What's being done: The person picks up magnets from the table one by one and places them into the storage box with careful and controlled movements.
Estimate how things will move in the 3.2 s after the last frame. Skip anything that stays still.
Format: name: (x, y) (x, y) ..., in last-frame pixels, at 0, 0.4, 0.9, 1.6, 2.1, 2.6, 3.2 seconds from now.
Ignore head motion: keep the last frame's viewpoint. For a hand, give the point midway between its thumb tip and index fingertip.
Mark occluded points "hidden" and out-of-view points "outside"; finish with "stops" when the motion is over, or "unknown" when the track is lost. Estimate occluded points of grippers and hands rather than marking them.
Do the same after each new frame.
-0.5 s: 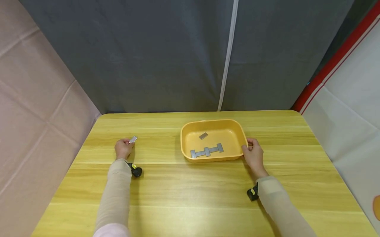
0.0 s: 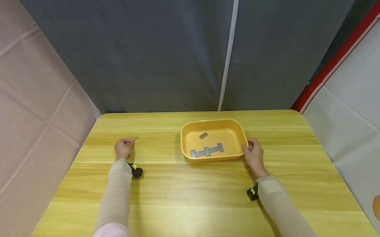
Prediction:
small gray rectangular magnet: (134, 140) (133, 138) (134, 140) (148, 135) (163, 134) (179, 133) (203, 131)
left hand: (130, 143) (128, 141) (130, 143) (144, 138) (159, 137) (175, 136) (198, 133)

